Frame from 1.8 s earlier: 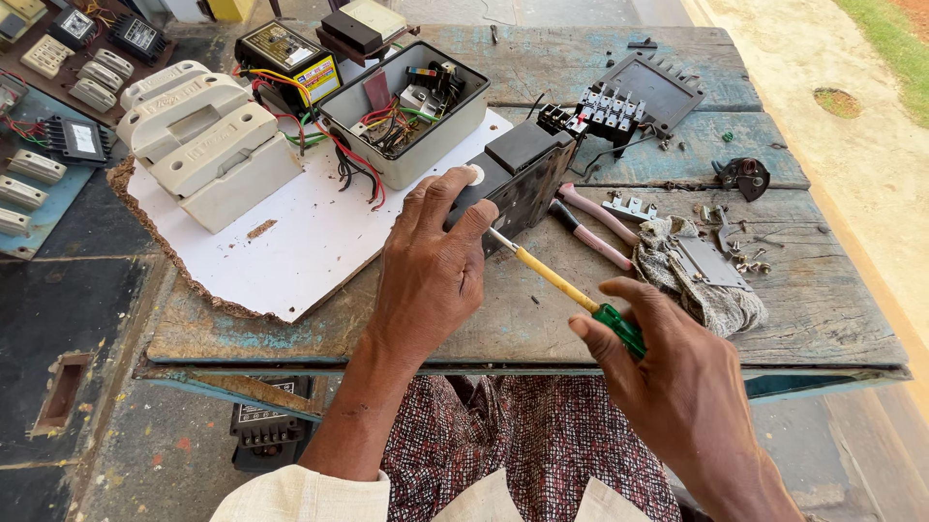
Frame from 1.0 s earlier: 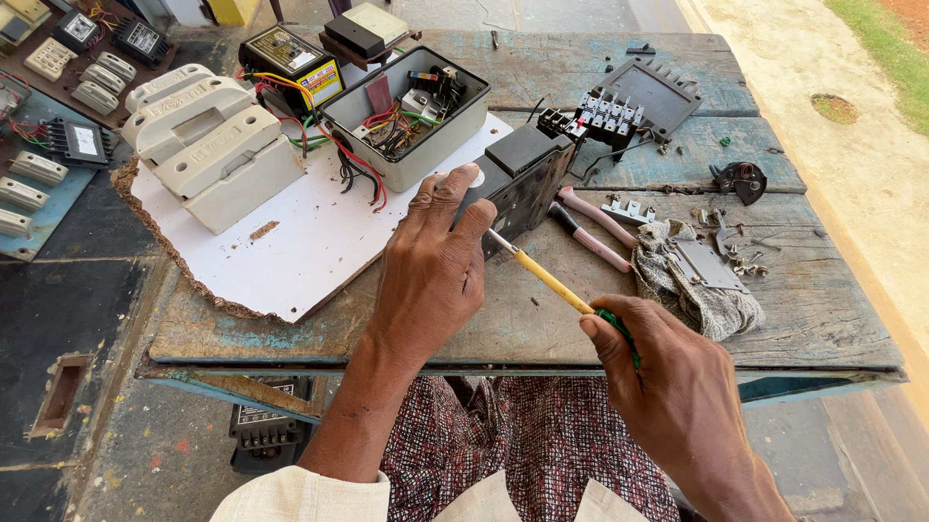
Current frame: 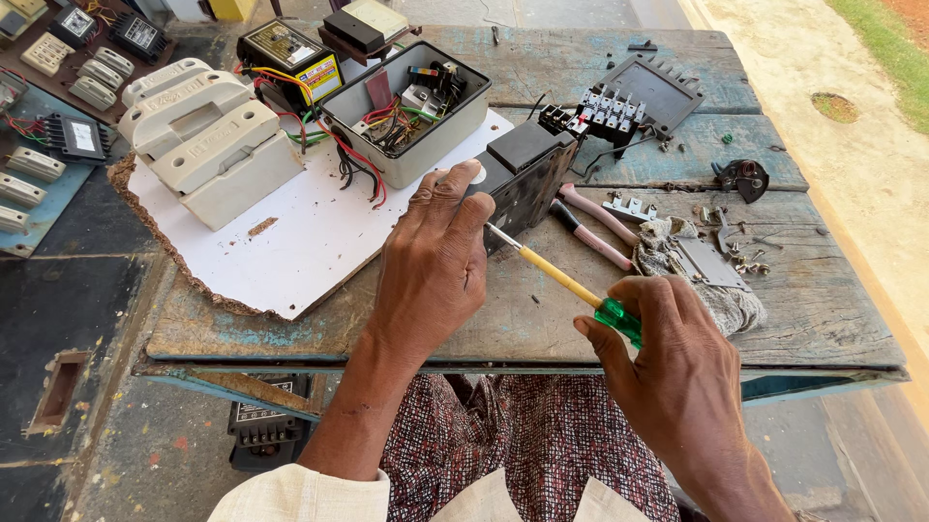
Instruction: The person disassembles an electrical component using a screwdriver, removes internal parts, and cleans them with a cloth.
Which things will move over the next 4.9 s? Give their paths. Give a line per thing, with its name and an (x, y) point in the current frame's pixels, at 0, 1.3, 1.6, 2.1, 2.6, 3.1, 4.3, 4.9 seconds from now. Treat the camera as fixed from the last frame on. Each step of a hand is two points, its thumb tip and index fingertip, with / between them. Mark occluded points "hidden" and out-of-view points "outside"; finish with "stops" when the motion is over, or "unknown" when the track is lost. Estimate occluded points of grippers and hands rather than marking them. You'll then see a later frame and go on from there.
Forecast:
green and yellow screwdriver: (566, 281) hidden (547, 280) (597, 292) (651, 303) (582, 321) (560, 316) (563, 324)
black component base with coils: (511, 183) (534, 195) (534, 195) (534, 195) (534, 195) (534, 195) (485, 181) (500, 187)
left hand: (481, 227)/(488, 207) (578, 289)/(573, 263) (663, 278)/(666, 251) (618, 311)/(607, 269) (644, 317)/(663, 297) (484, 284)/(404, 210) (470, 230)/(445, 210) (482, 240)/(456, 214)
right hand: (583, 318)/(614, 293) (594, 273)/(558, 291) (672, 267)/(648, 277) (747, 237)/(755, 240) (670, 340)/(677, 303) (619, 340)/(616, 326) (599, 344)/(595, 336) (593, 329)/(592, 371)

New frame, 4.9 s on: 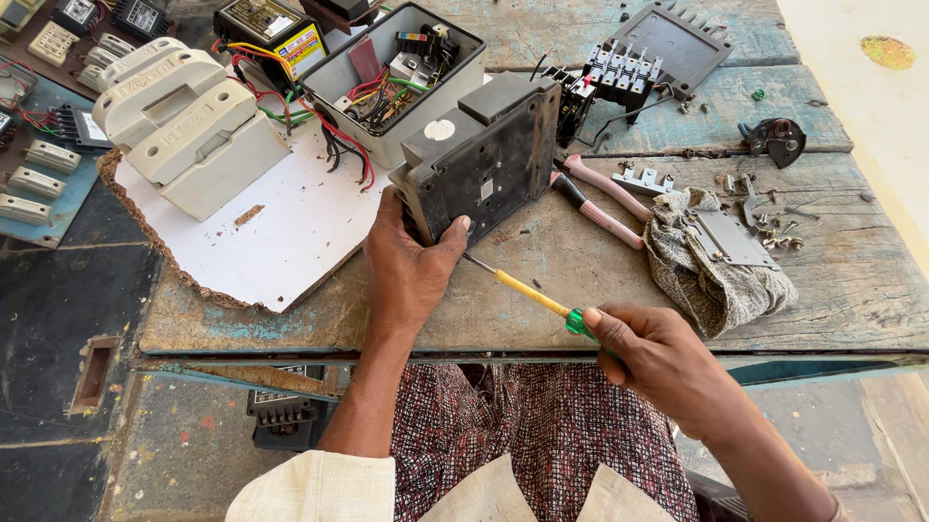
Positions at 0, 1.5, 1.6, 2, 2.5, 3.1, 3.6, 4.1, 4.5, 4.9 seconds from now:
black component base with coils: (476, 165) (462, 163) stops
right hand: (587, 313)/(588, 357) (571, 305)/(568, 355) (562, 314)/(573, 359) (565, 331)/(601, 329) (572, 321)/(589, 296) (563, 333)/(593, 279) (565, 320)/(593, 299) (574, 315)/(605, 328) (571, 317)/(605, 298) (574, 315)/(596, 307)

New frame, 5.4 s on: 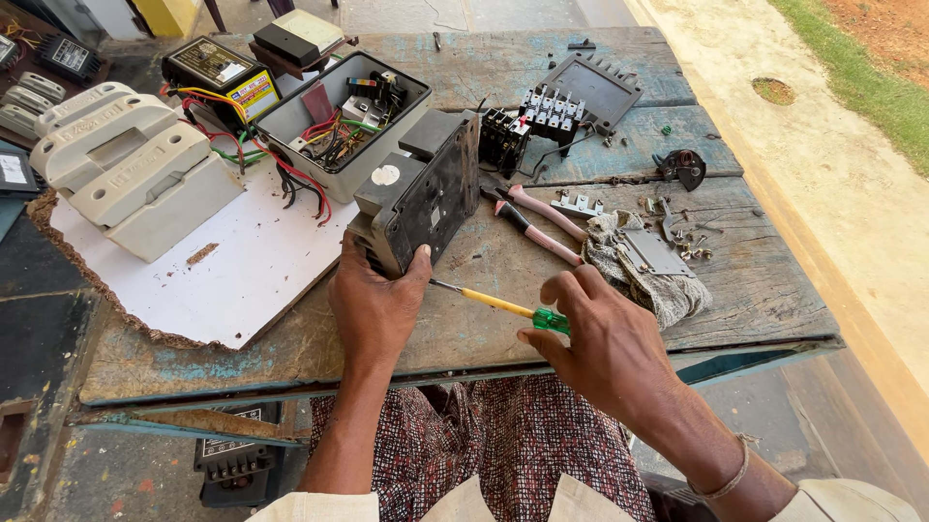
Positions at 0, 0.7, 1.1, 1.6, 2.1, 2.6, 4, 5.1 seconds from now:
green and yellow screwdriver: (514, 309) (509, 308) (516, 302) (519, 297) (557, 282) stops
black component base with coils: (418, 193) (420, 193) (418, 193) (413, 191) (407, 188) (410, 187) (463, 258) (428, 271)
black terminal block with round sticker: hidden hidden hidden hidden hidden hidden (431, 293) (394, 314)
black terminal block: hidden hidden hidden hidden hidden hidden (486, 205) (462, 231)
left hand: (425, 251)/(392, 225) (426, 252)/(391, 225) (426, 252)/(391, 224) (423, 250)/(384, 219) (418, 244)/(387, 221) (422, 245)/(388, 222) (446, 335)/(427, 268) (449, 352)/(339, 243)
right hand: (522, 328)/(551, 302) (535, 328)/(546, 324) (527, 317)/(544, 291) (538, 311)/(548, 295) (448, 279)/(466, 286) (454, 272)/(461, 264) (510, 237)/(484, 252) (465, 298)/(451, 285)

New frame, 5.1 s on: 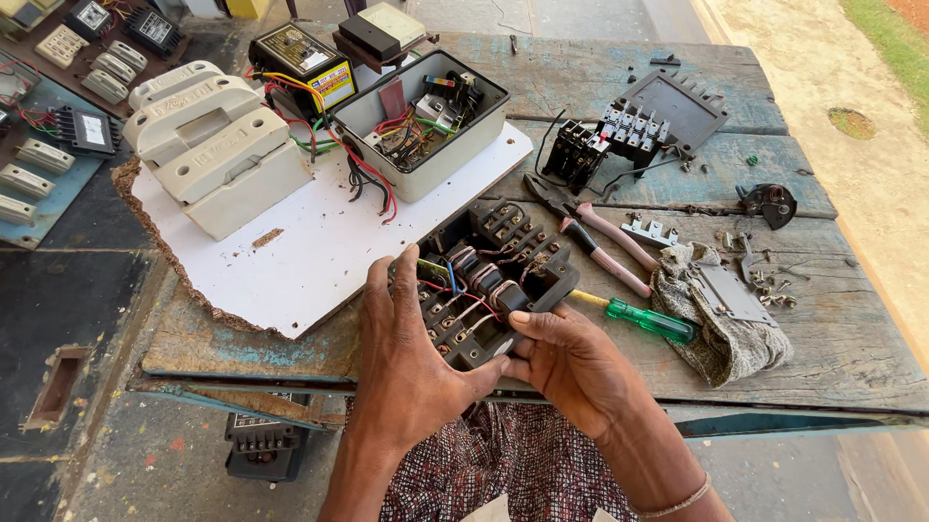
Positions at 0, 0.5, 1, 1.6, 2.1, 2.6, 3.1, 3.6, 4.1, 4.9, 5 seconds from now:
black component base with coils: (486, 283) (465, 299) (463, 301) (466, 301) (457, 303) (463, 305) (463, 304) (465, 305) (466, 304) stops
black terminal block with round sticker: (447, 322) (423, 335) (420, 340) (415, 337) (418, 343) (415, 344) (412, 343) (407, 338) (406, 338) (388, 340) (382, 341)
black terminal block: (525, 246) (510, 263) hidden hidden (508, 250) (515, 252) (517, 251) (520, 250) (518, 249) (532, 232) (531, 237)
left hand: (497, 367)/(402, 246) (467, 389)/(400, 247) (462, 397)/(393, 256) (465, 394)/(385, 257) (466, 395)/(385, 259) (466, 397)/(389, 262) (468, 396)/(397, 267) (466, 393)/(394, 268) (463, 391)/(392, 271) (453, 394)/(380, 281) (449, 393)/(367, 277)
right hand: (522, 315)/(506, 300) (525, 322)/(542, 342) (499, 395)/(433, 243) (515, 382)/(436, 258) (424, 320)/(406, 291) (428, 313)/(428, 299) (434, 308)/(437, 301) (439, 306)/(441, 296) (439, 305)/(441, 297) (456, 277)/(460, 267) (454, 284)/(453, 272)

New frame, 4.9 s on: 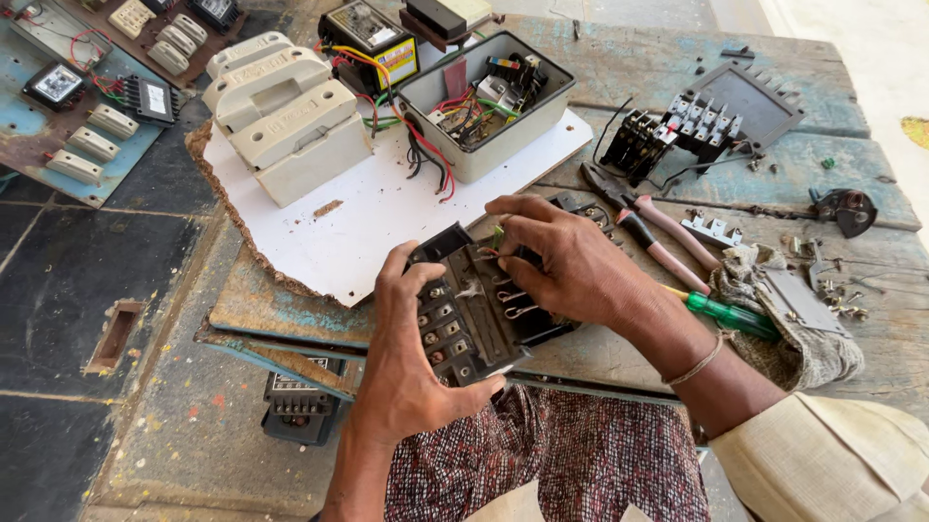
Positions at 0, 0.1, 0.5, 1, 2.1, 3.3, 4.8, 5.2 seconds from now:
black component base with coils: (523, 287) (523, 289) (519, 285) (531, 288) (531, 283) (522, 289) (519, 252) (497, 253)
black terminal block with round sticker: (443, 322) (438, 322) (429, 308) (365, 231) (347, 234) stops
black terminal block: (592, 226) (592, 231) (586, 229) (582, 248) (597, 270) (618, 248) (675, 287) (652, 320)
left hand: (500, 382)/(438, 263) (497, 381)/(426, 258) (493, 371)/(413, 243) (394, 291)/(363, 174) (538, 341)/(519, 216) (537, 355)/(512, 230) (524, 312)/(525, 191) (509, 305)/(499, 192)
right hand: (509, 266)/(514, 256) (507, 273)/(508, 261) (495, 278)/(484, 246) (554, 238)/(545, 215) (587, 356)/(580, 226) (618, 342)/(583, 181) (660, 392)/(663, 196) (639, 425)/(634, 232)

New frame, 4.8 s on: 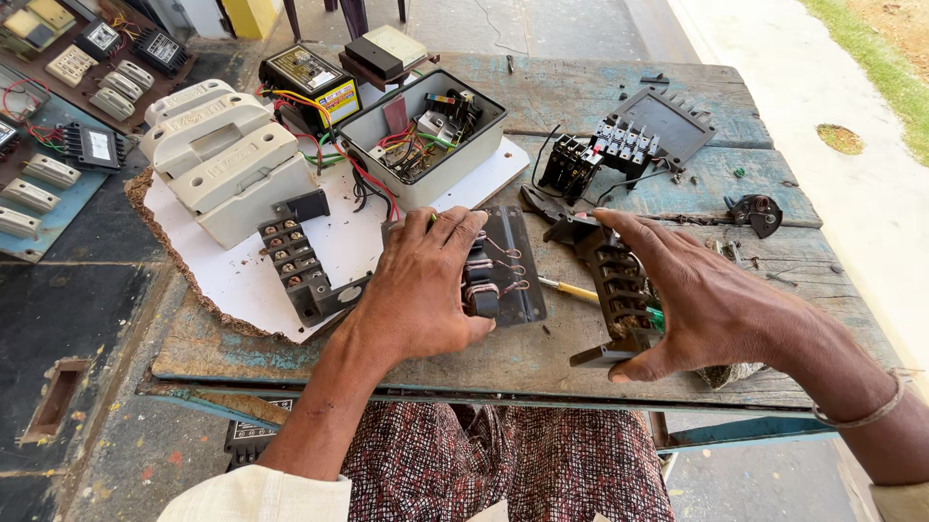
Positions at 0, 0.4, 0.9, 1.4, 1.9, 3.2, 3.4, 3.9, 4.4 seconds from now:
black component base with coils: (473, 270) (454, 272) (446, 270) (435, 277) stops
black terminal block: (615, 290) (596, 323) (590, 310) (586, 274) (572, 275) (630, 272) (618, 268) (600, 264) (596, 266)
grey woven cloth: (718, 362) (718, 362) (718, 362) (718, 362) (718, 362) (718, 362) (718, 362) (709, 279) (746, 210)
small grey metal plate: (731, 295) (731, 295) (731, 295) (731, 295) (731, 295) (766, 253) (780, 248) stops
left hand: (480, 326)/(471, 211) (467, 321)/(448, 214) (481, 308)/(464, 210) (555, 322)/(528, 298) (538, 317)/(531, 297) (589, 309)/(582, 286) (581, 304)/(575, 283) (563, 299)/(555, 277) (558, 301)/(552, 281)
right hand: (612, 391)/(597, 208) (594, 425)/(572, 242) (577, 405)/(564, 225) (532, 345)/(622, 209) (707, 264)/(705, 237) (734, 269)/(755, 254) (730, 283)/(746, 273) (714, 289)/(719, 276) (760, 214)/(781, 171)

